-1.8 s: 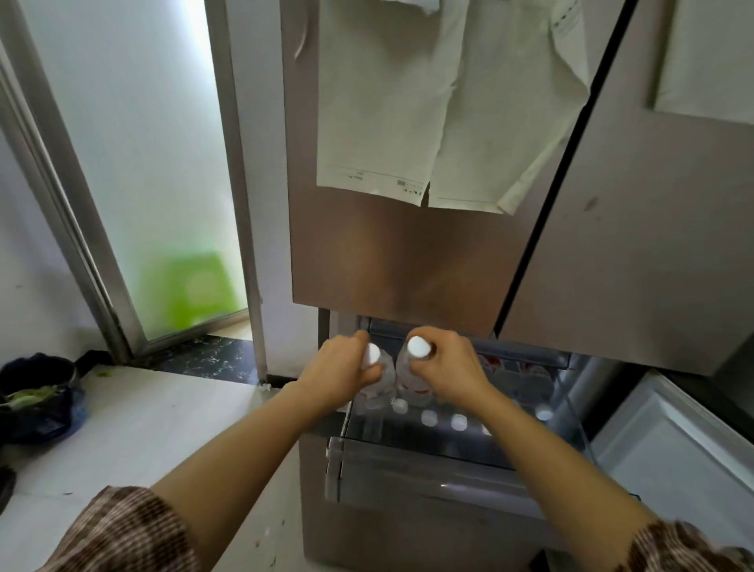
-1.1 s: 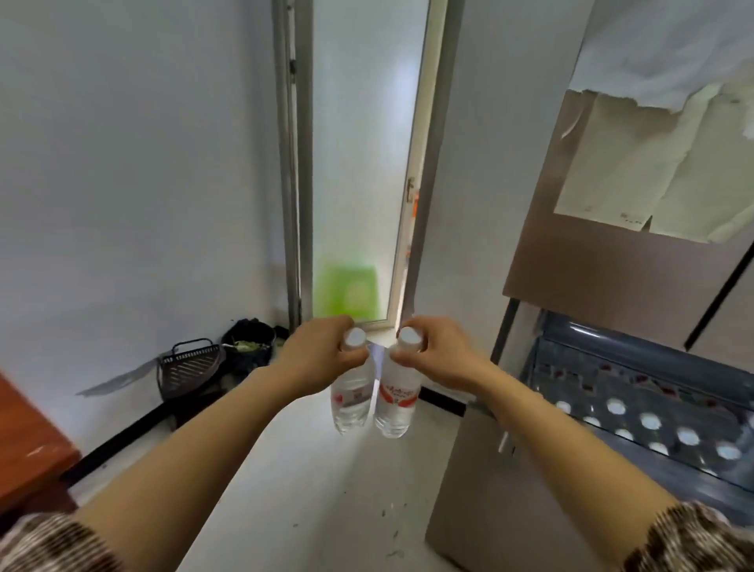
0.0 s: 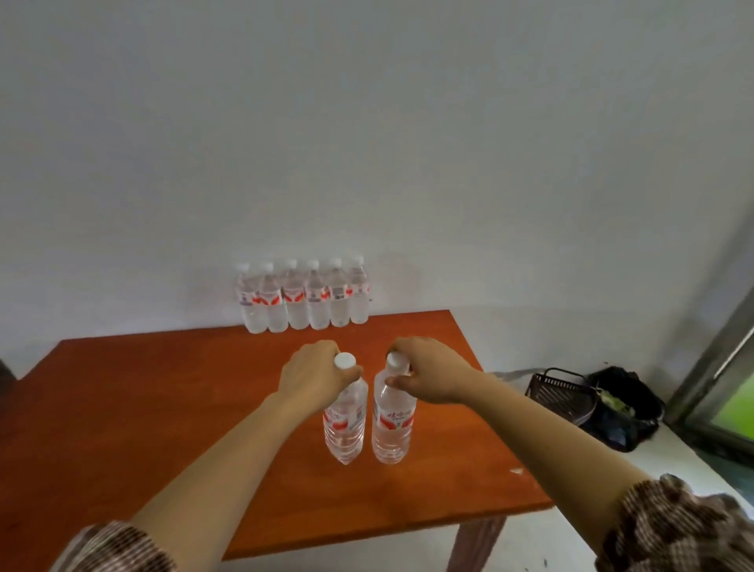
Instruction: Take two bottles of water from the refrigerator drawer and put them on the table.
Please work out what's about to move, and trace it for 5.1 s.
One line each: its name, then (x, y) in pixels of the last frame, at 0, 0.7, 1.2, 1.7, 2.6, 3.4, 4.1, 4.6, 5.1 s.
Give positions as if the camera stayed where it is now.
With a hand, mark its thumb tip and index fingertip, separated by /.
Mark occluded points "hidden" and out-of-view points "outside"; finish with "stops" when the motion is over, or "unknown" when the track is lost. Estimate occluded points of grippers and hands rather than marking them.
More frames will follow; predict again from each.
clear water bottle with red label: (344, 415) (253, 322) (239, 308) (239, 306) (239, 310) (244, 322) stops
clear water bottle with red label: (394, 414) (294, 338) (274, 324) (274, 320) (269, 313) stops
left hand: (363, 365)/(342, 366) (257, 297)/(256, 294) (242, 285)/(241, 282) (240, 282)/(243, 277) (237, 290)/(237, 273) (250, 275)/(250, 257) (497, 418)/(505, 393) unknown
right hand: (382, 377)/(387, 355) (279, 300)/(285, 289) (260, 287)/(267, 279) (259, 286)/(264, 275) (258, 291)/(272, 281) (267, 290)/(281, 276) (520, 453)/(554, 431) unknown

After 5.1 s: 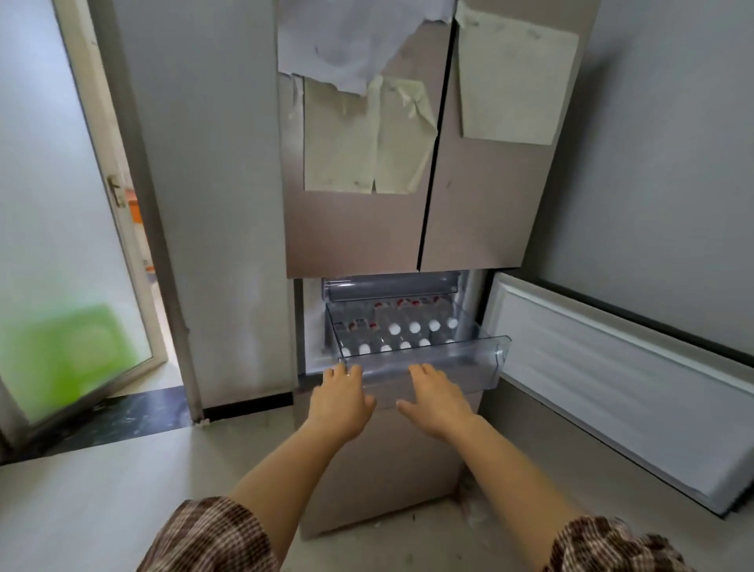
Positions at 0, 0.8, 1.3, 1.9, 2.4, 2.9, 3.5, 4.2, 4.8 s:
clear water bottle with red label: (388, 317) (388, 317) (389, 318) (389, 307) (372, 308) (247, 413) hidden hidden hidden
clear water bottle with red label: (409, 315) (409, 315) (409, 315) (409, 308) (399, 299) (299, 395) outside hidden hidden
left hand: (370, 392)/(359, 371) (410, 329)/(400, 317) (401, 327)/(399, 321) (395, 309)/(382, 302) (377, 288)/(362, 282) (248, 359)/(215, 368) unknown
right hand: (396, 398)/(407, 366) (425, 326)/(418, 314) (409, 324)/(403, 320) (426, 336)/(414, 322) (398, 285)/(390, 278) (281, 355)/(270, 338) outside unknown

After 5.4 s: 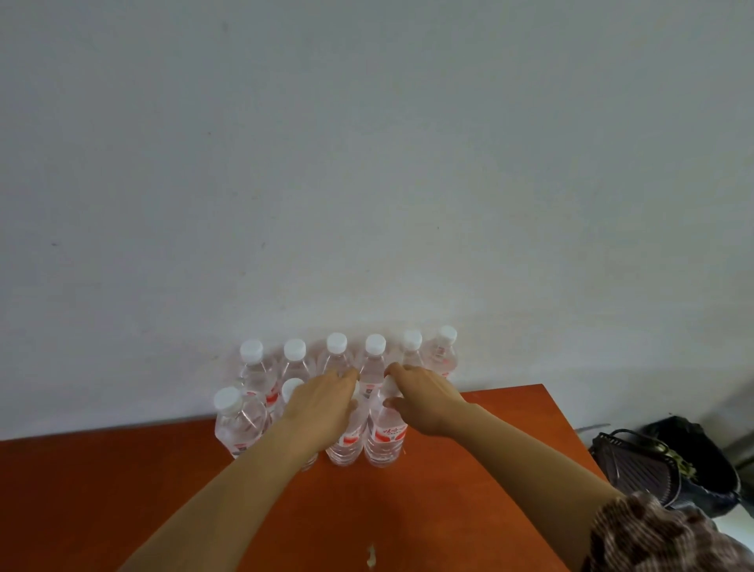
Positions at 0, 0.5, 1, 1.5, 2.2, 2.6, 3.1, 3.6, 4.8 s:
clear water bottle with red label: (346, 429) (340, 423) (340, 423) (341, 407) stops
clear water bottle with red label: (386, 428) (376, 421) (375, 418) (363, 395) stops
left hand: (356, 394)/(359, 367) (332, 387)/(358, 363) (337, 385)/(358, 351) (442, 425)/(452, 388) unknown
right hand: (384, 394)/(386, 370) (372, 389)/(378, 366) (383, 398)/(386, 368) (491, 450)/(501, 410) unknown

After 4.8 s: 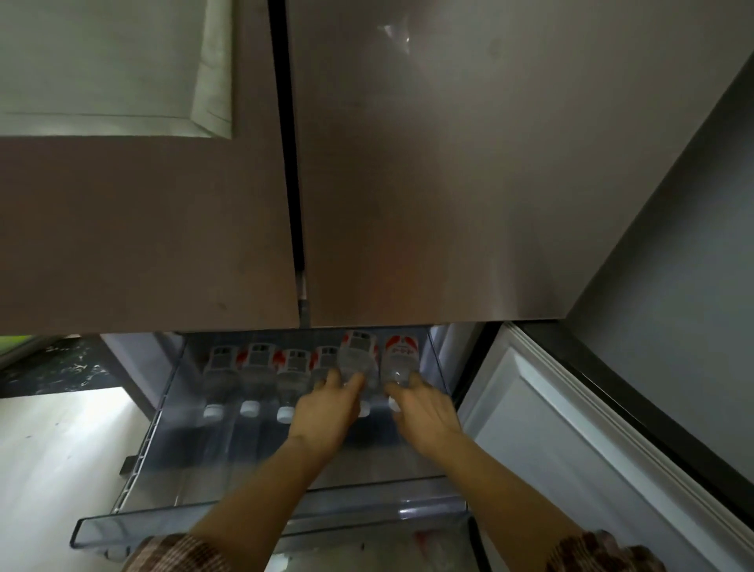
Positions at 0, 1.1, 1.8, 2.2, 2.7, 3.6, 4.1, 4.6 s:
clear water bottle with red label: (357, 361) outside hidden hidden hidden hidden hidden hidden
clear water bottle with red label: (399, 363) outside hidden hidden hidden hidden hidden hidden
left hand: (356, 399)/(358, 370) outside unknown
right hand: (398, 403)/(386, 382) outside unknown

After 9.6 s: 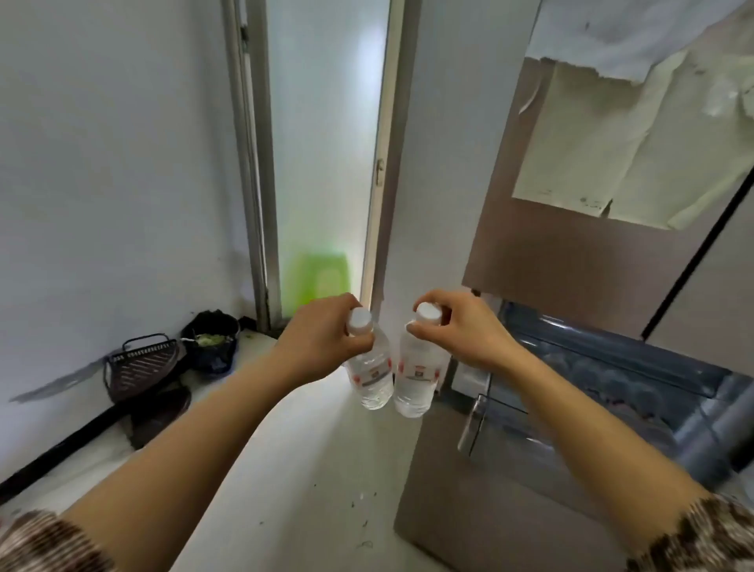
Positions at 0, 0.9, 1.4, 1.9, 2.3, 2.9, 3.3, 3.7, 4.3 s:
clear water bottle with red label: (369, 363) outside outside outside outside outside outside outside outside
clear water bottle with red label: (418, 364) outside outside outside outside outside outside outside outside
left hand: (374, 331)/(361, 318) outside outside unknown
right hand: (409, 322)/(411, 306) outside outside outside outside outside outside outside outside

